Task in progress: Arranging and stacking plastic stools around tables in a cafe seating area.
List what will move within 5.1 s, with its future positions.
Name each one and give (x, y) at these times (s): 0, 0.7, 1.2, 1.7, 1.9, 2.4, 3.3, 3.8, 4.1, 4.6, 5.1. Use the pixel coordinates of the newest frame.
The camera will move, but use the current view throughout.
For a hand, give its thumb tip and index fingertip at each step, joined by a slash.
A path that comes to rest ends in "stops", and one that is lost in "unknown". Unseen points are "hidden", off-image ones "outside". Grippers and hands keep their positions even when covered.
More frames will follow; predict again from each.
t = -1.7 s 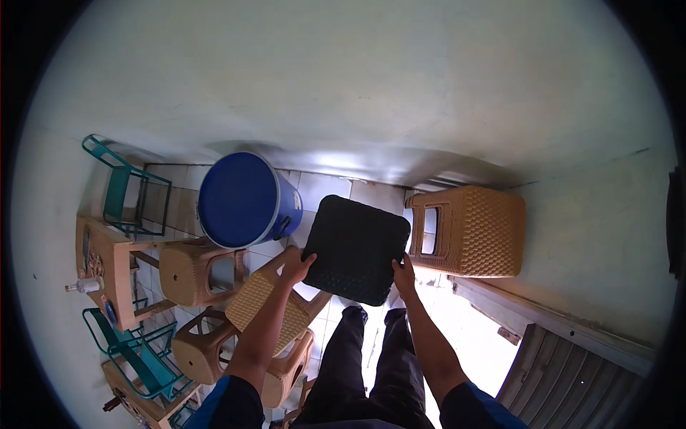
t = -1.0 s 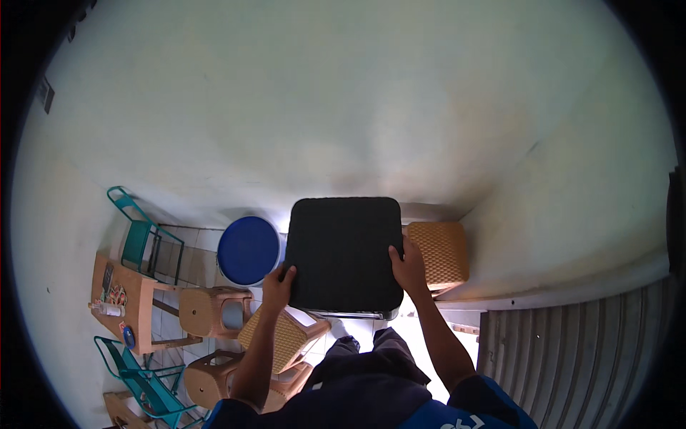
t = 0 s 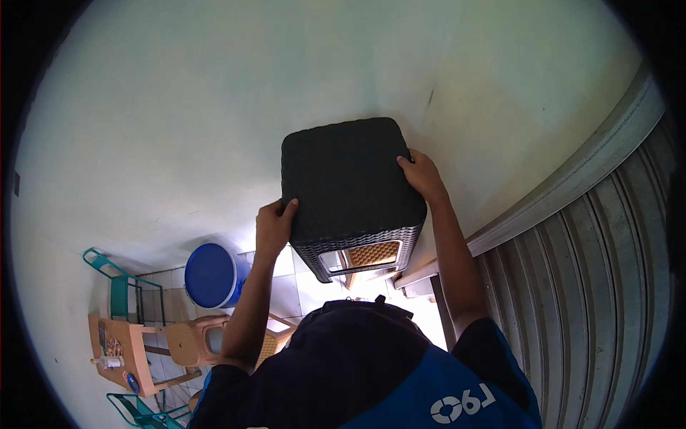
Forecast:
black plastic stool: (352, 182) (374, 198) (373, 214) (377, 225) (378, 226) (375, 226) stops
left hand: (294, 201)/(291, 208) (336, 212)/(331, 218) (345, 240)/(341, 240) (354, 258)/(349, 245) (360, 259)/(347, 245) (361, 259)/(344, 246) (334, 284)/(324, 279) (313, 379)/(315, 380) (309, 377)/(312, 375) (326, 414)/(328, 412) (346, 418)/(348, 414)
right hand: (402, 158)/(406, 158) (411, 182)/(414, 180) (403, 205)/(407, 200) (402, 232)/(407, 221) (403, 245)/(412, 232) (407, 248)/(417, 231) (404, 265)/(414, 254) (381, 298)/(382, 298) (372, 297)/(369, 294) (320, 340)/(325, 338) (290, 364)/(293, 361)

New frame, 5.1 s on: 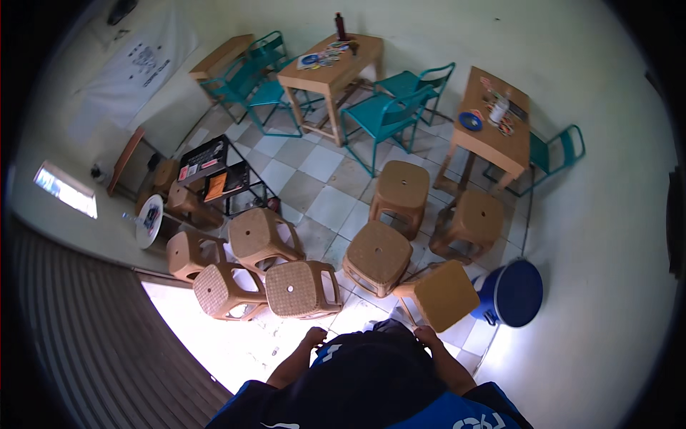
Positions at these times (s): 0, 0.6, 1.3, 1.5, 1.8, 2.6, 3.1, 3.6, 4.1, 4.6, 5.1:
tan plastic stool with seat hole: (378, 253) (378, 253) (378, 253) (375, 252) (374, 254) (372, 244) (377, 234) (407, 220) (452, 289) (499, 370) (502, 421)
left hand: (327, 333)/(329, 334) (336, 307)/(335, 308) (353, 254)/(350, 249) (353, 248)/(346, 245) (353, 243)/(346, 242) (345, 237)/(341, 236) (339, 226)/(336, 224) (342, 204)/(344, 199) (398, 248)/(404, 240) (472, 312)/(477, 306) (496, 378)/(501, 373)
right hand: (415, 334)/(415, 337) (414, 298)/(414, 303) (396, 279)/(398, 283) (394, 272)/(396, 275) (395, 271)/(398, 274) (396, 260)/(399, 259) (415, 255)/(426, 249) (455, 272)/(472, 256) (474, 348)/(487, 336) (481, 414)/(494, 408) outside

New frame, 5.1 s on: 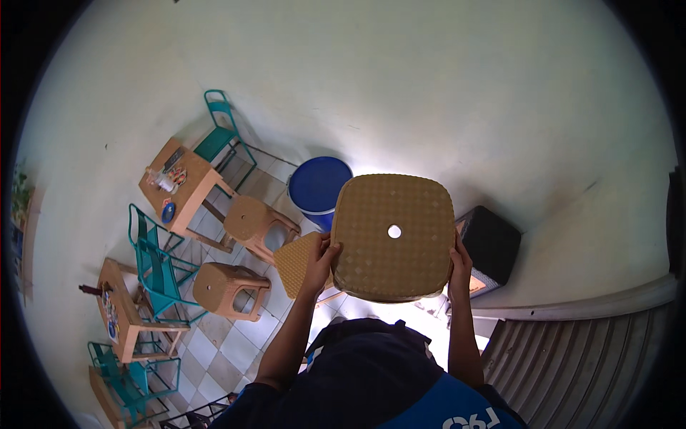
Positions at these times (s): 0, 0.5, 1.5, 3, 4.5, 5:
tan plastic stool with seat hole: (393, 233) (408, 220) (403, 234) (404, 231) (409, 217) (409, 217)
left hand: (337, 246)/(337, 237) (361, 222)/(362, 215) (370, 229)/(372, 224) (379, 225)/(383, 219) (334, 270)/(336, 273) (340, 343)/(339, 342)
right hand: (453, 250)/(455, 232) (454, 241)/(460, 228) (431, 246)/(439, 244) (425, 246)/(428, 241) (432, 272)/(430, 274) (448, 307)/(446, 309)

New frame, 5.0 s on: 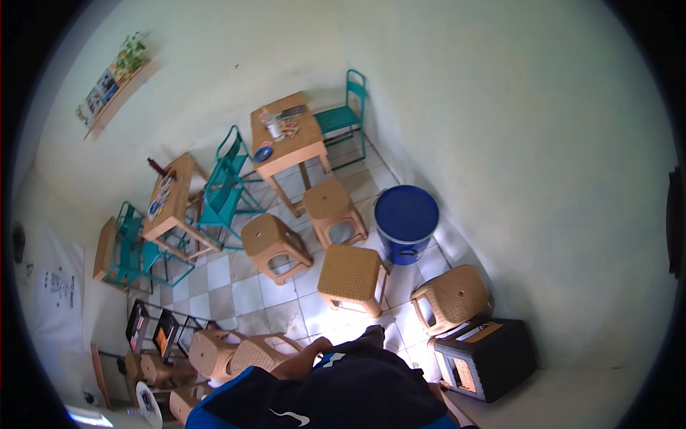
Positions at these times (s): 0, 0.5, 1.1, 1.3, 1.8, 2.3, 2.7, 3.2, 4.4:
left hand: (330, 351)/(330, 349) (310, 374)/(312, 372) (287, 384)/(291, 384) (274, 377)/(279, 377) (268, 351)/(272, 354) (239, 308)/(244, 310) (249, 318)/(249, 321) (237, 275)/(239, 278) (253, 256)/(260, 261)
right hand: (435, 386)/(432, 386) (418, 356)/(417, 355) (353, 331)/(355, 331) (338, 321)/(340, 322) (339, 311)/(343, 312) (304, 261)/(308, 265) (309, 268)/(310, 271) (289, 261)/(291, 265) (291, 225)/(296, 235)

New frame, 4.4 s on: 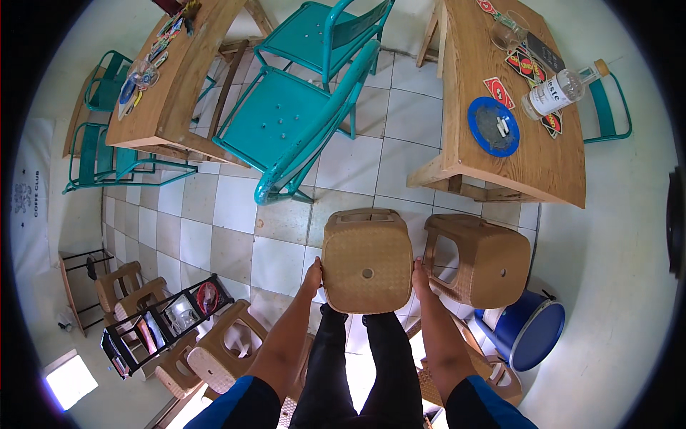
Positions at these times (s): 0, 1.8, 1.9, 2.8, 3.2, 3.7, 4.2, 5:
tan plastic stool with seat hole: (368, 272) outside outside outside outside outside outside outside
left hand: (317, 258)/(325, 264) (253, 351)/(289, 339) (253, 348)/(290, 336) (333, 408)/(358, 389) outside outside outside outside
right hand: (419, 257)/(412, 263) (508, 369)/(493, 368) (509, 373)/(494, 372) outside outside outside outside outside

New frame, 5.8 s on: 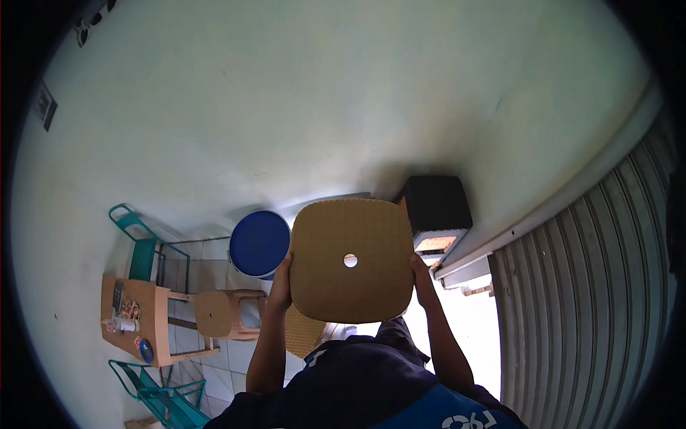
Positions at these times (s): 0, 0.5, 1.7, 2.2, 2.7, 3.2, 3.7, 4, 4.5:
tan plastic stool with seat hole: (350, 260) (362, 214) (362, 218) (358, 224) (350, 228) (354, 229) (342, 236) (352, 231) (356, 234)
left hand: (287, 255)/(304, 250) (311, 220)/(320, 219) (329, 219)/(325, 218) (330, 222)/(327, 220) (327, 229)/(324, 228) (329, 228)/(324, 227) (326, 240)/(319, 235) (334, 241)/(322, 233) (338, 245)/(327, 235)
right hand: (414, 256)/(403, 251) (410, 201)/(401, 203) (393, 207)/(390, 209) (384, 217)/(385, 216) (373, 223)/(376, 218) (376, 228)/(379, 225) (369, 236)/(372, 228) (376, 232)/(379, 221) (383, 237)/(384, 226)

